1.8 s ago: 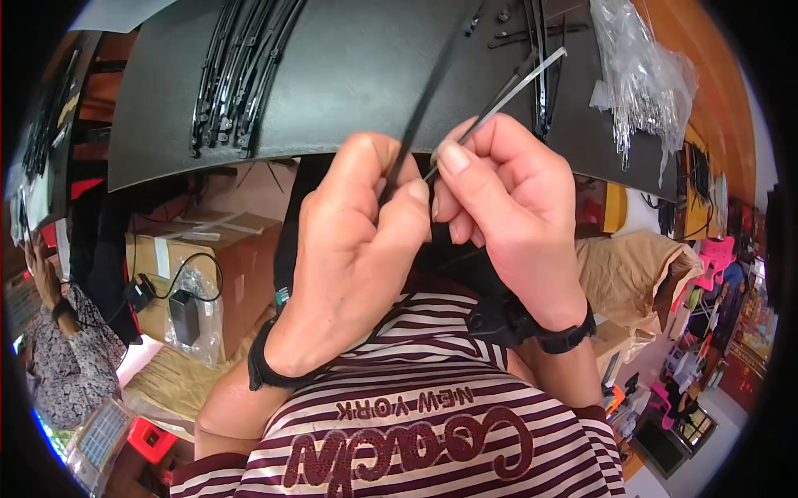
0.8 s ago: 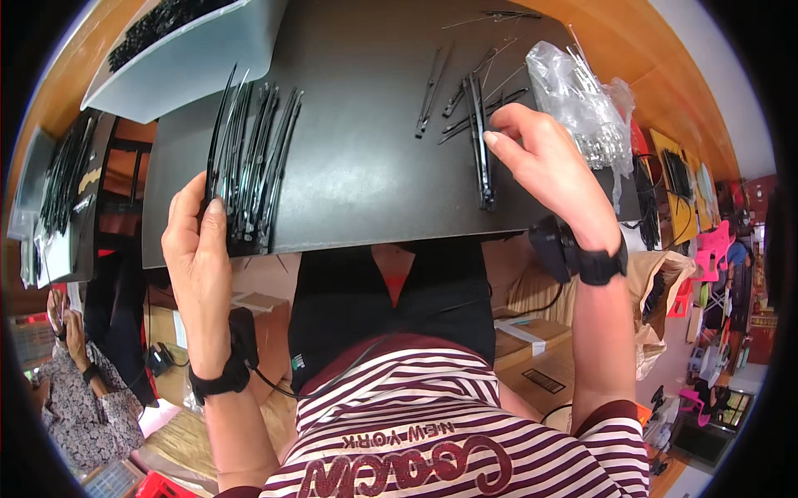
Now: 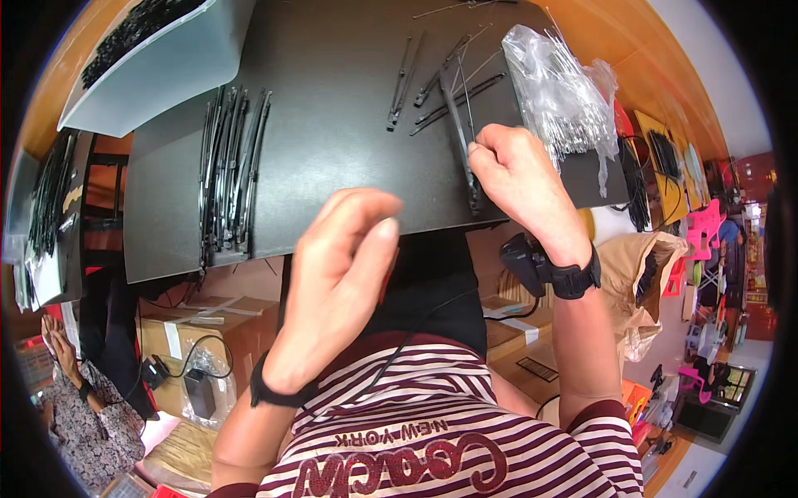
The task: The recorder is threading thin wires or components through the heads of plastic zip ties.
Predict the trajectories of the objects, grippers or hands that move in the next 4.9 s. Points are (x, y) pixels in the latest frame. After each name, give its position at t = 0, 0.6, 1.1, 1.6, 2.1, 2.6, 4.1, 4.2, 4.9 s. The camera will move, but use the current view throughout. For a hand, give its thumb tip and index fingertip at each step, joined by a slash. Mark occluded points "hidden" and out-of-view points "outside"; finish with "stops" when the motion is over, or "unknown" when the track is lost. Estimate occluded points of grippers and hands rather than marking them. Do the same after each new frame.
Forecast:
black hinged plastic strip: (459, 137) (431, 204) (392, 255) (392, 256) (384, 254) (396, 249) (370, 262) (369, 262) (366, 270)
thin silver hooked wire: hidden hidden hidden hidden (565, 210) (417, 269) (406, 237) stops
left hand: (387, 227)/(394, 212) (433, 185)/(442, 187) (390, 216)/(402, 240) (393, 240)/(406, 256) (394, 240)/(403, 253) (407, 245)/(415, 254) (351, 249)/(369, 258) (350, 250)/(368, 259) (362, 284)/(371, 271)
right hand: (481, 147)/(496, 163) (460, 234)/(466, 250) (567, 156)/(571, 161) (574, 164)/(578, 178) (566, 233)/(565, 240) (437, 305)/(441, 308) (406, 274)/(410, 267) (405, 274)/(409, 267) (399, 267)/(404, 270)

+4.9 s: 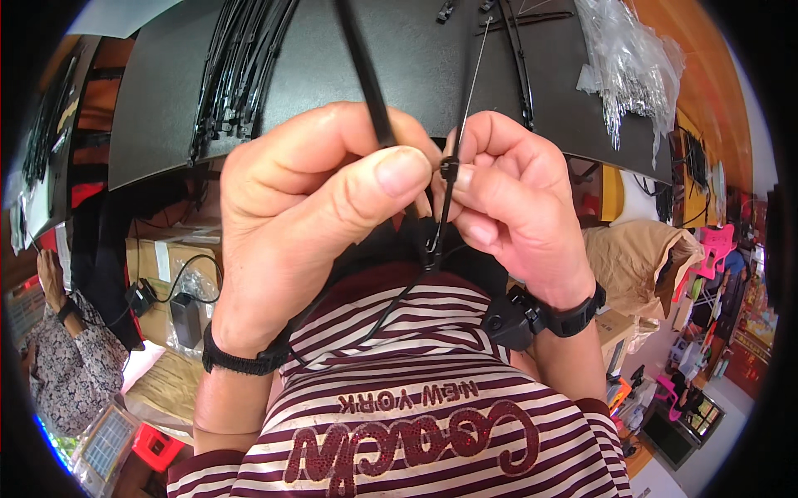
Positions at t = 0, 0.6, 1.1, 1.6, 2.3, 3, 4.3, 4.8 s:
black hinged plastic strip: (409, 162) (407, 159) (397, 147) (400, 134) (427, 130) (229, 65) hidden hidden
black hinged plastic strip: (448, 11) (448, 11) (448, 11) (448, 11) (448, 11) (448, 11) (390, 109) (378, 145)
thin silver hooked wire: (461, 131) (458, 118) (450, 102) (468, 119) (485, 114) hidden hidden hidden
left hand: (420, 160)/(423, 156) (427, 167)/(418, 173) (410, 155)/(409, 152) (413, 175)/(403, 164) (415, 173)/(417, 174) (203, 108)/(206, 79) (428, 96)/(444, 107) (419, 110)/(424, 133)
right hand: (452, 165)/(458, 171) (448, 151)/(442, 155) (472, 140)/(462, 152) (457, 138)/(450, 143) (452, 145)/(457, 150) (491, 14)/(509, 29) (434, 205)/(454, 224) (624, 114)/(628, 122)

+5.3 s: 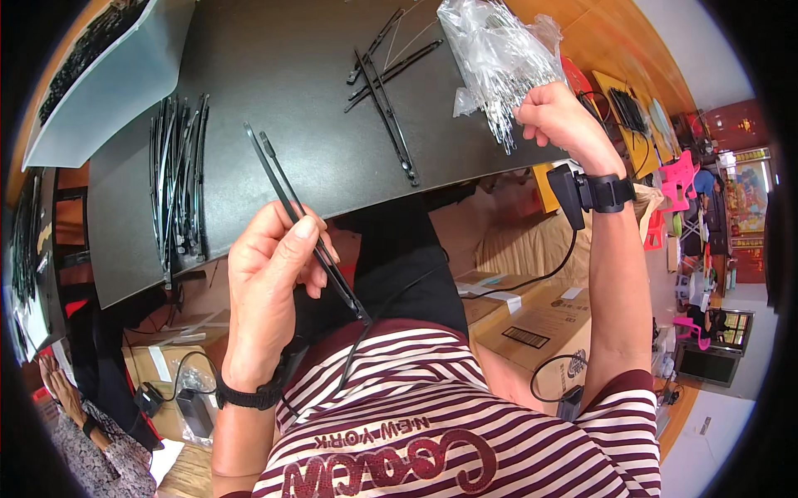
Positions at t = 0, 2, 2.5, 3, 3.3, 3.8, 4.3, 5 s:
black hinged plastic strip: hidden hidden (292, 230) (297, 235) (300, 232) (342, 226) (327, 220) (350, 236)
thin silver hooked wire: hidden hidden (539, 140) (509, 185) (530, 183) (347, 255) (370, 202) (349, 220)
right hand: (522, 115)/(527, 127) (520, 100)/(528, 112) (551, 158)/(546, 171) (519, 207)/(518, 222) (528, 231)/(521, 237) (395, 322)/(400, 320) (376, 260)/(378, 265) (365, 261)/(351, 257)

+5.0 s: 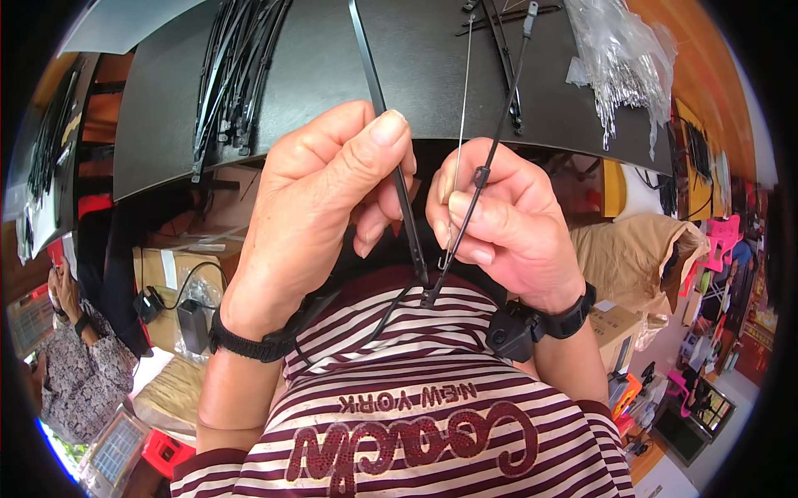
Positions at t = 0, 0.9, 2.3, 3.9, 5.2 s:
black hinged plastic strip: (418, 174) (372, 172) (384, 144) (390, 135) (403, 136)
thin silver hooked wire: (460, 143) (428, 150) (429, 99) (446, 100) (456, 99)
left hand: (395, 113)/(403, 169) (338, 141)/(367, 187) (388, 161)/(401, 171) (403, 165)/(389, 165) (402, 159)/(399, 163)
right hand: (466, 197)/(448, 187) (429, 212)/(428, 203) (425, 143)/(426, 153) (449, 102)/(440, 112) (447, 107)/(446, 114)

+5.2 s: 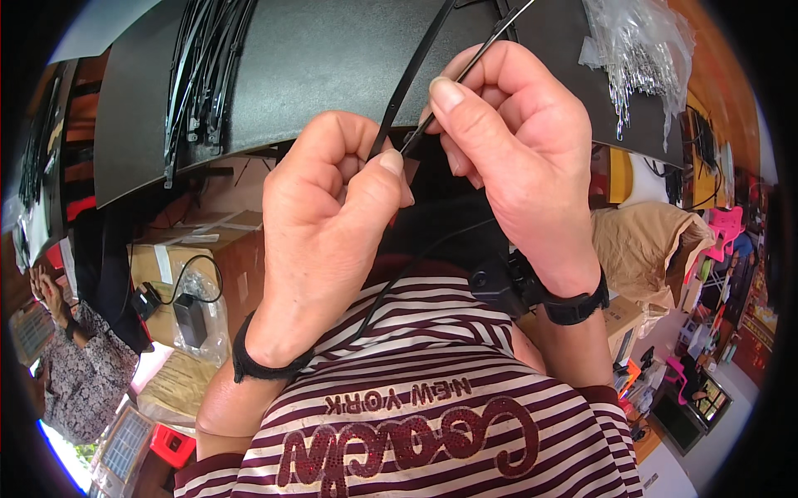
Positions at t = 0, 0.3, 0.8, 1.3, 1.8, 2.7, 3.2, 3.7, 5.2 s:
black hinged plastic strip: (393, 124) (399, 124) (408, 113) (174, 54) (175, 40) hidden hidden hidden hidden
black hinged plastic strip: (506, 19) (506, 19) (506, 19) (506, 19) (528, 11) (413, 68) (427, 142) (438, 154) (477, 210)
thin silver hooked wire: (455, 81) (458, 84) (470, 70) hidden hidden hidden hidden hidden hidden
left hand: (392, 151)/(389, 155) (394, 156)/(390, 160) (393, 167)/(418, 175) (165, 110)/(160, 70) (166, 108)/(162, 64) (392, 76)/(438, 89) (380, 100)/(414, 122) (379, 116)/(411, 156) (377, 105)/(441, 166)
right hand: (444, 91)/(443, 98) (448, 97)/(444, 100) (449, 108)/(449, 107) (524, 72)/(552, 70) (532, 67)/(541, 78) (444, 190)/(455, 216) (635, 95)/(636, 101) (630, 96)/(634, 110) (522, 213)/(514, 220)

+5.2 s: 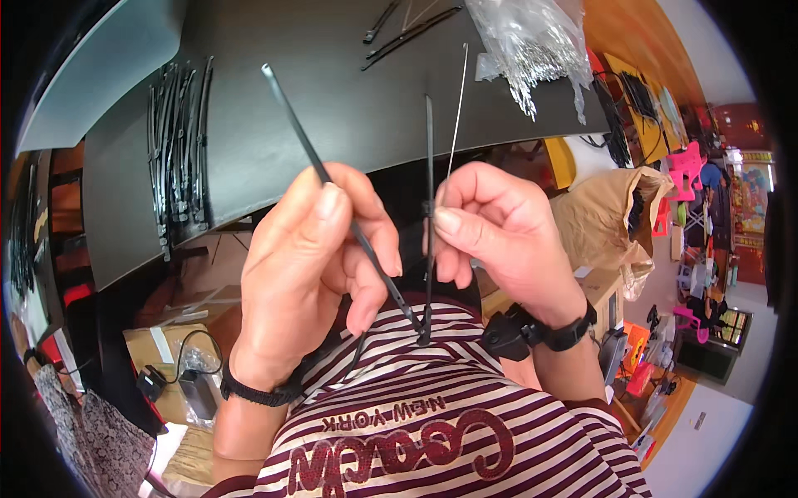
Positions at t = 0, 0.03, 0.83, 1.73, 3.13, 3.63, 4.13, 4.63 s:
black hinged plastic strip: (374, 224) (370, 226) (343, 197) (340, 222) (325, 192) (334, 185) (343, 180) (348, 181)
thin silver hooked wire: (451, 156) (445, 149) (402, 163) (366, 180) (362, 147) (388, 139) (393, 137) (394, 140)
left hand: (310, 176)/(364, 205) (317, 178)/(367, 204) (292, 151)/(329, 166) (305, 208)/(333, 197) (341, 185)/(349, 195) (354, 185)/(359, 194) (360, 203)/(355, 205) (357, 201)/(367, 200)
right hand: (441, 221)/(440, 229) (437, 214)/(432, 222) (409, 202)/(395, 207) (374, 209)/(380, 209) (357, 174)/(369, 183) (393, 172)/(380, 166) (381, 167)/(375, 169) (374, 172)/(378, 176)

